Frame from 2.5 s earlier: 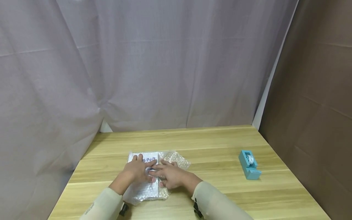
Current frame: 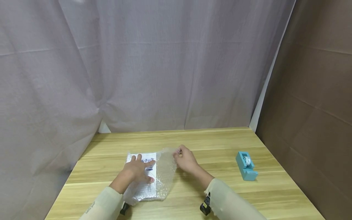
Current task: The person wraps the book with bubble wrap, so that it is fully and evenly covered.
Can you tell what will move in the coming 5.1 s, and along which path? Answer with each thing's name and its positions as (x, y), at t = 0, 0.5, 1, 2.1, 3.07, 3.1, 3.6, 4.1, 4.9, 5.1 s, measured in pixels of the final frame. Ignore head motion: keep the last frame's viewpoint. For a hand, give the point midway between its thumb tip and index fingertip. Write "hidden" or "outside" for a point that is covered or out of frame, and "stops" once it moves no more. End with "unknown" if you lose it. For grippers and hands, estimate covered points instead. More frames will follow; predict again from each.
clear bubble wrap sheet: (158, 176) (156, 176) (152, 176) (150, 176) (148, 175) (148, 175) (146, 176) (142, 177) stops
left hand: (160, 170) (160, 169) (160, 169) (159, 171) (151, 178) (151, 178) (152, 177) (148, 164) (145, 156) (144, 156)
right hand: (181, 154) (175, 153) (169, 157) (164, 164) (159, 169) stops

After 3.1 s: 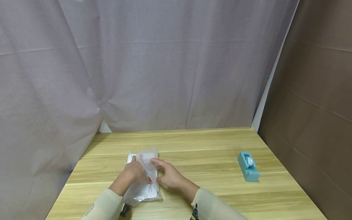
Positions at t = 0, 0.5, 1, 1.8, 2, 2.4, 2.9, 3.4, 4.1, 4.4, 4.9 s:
clear bubble wrap sheet: (149, 175) (147, 176) (143, 178) stops
left hand: (152, 179) (153, 177) (149, 164) (146, 156) stops
right hand: (160, 169) (159, 169) (160, 170) (159, 170) (159, 170) (159, 169) (155, 172) stops

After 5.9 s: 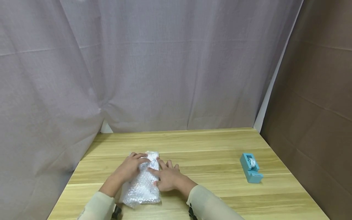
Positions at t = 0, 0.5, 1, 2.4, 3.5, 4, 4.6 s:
left hand: (150, 164) (148, 164) (149, 163) (150, 172) stops
right hand: (156, 175) (156, 175) (156, 175) (157, 174) (181, 167) (196, 165) (214, 164)

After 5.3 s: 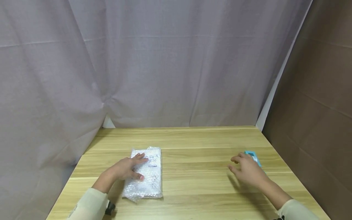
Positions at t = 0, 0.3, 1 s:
right hand: (234, 163) (245, 163) (256, 162)

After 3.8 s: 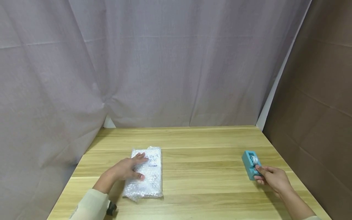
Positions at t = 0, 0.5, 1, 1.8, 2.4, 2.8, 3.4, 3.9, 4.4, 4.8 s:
right hand: (262, 166) (261, 168) (261, 169) (262, 170) (266, 176) (265, 177) (266, 178) (264, 177) (261, 173) (259, 172)

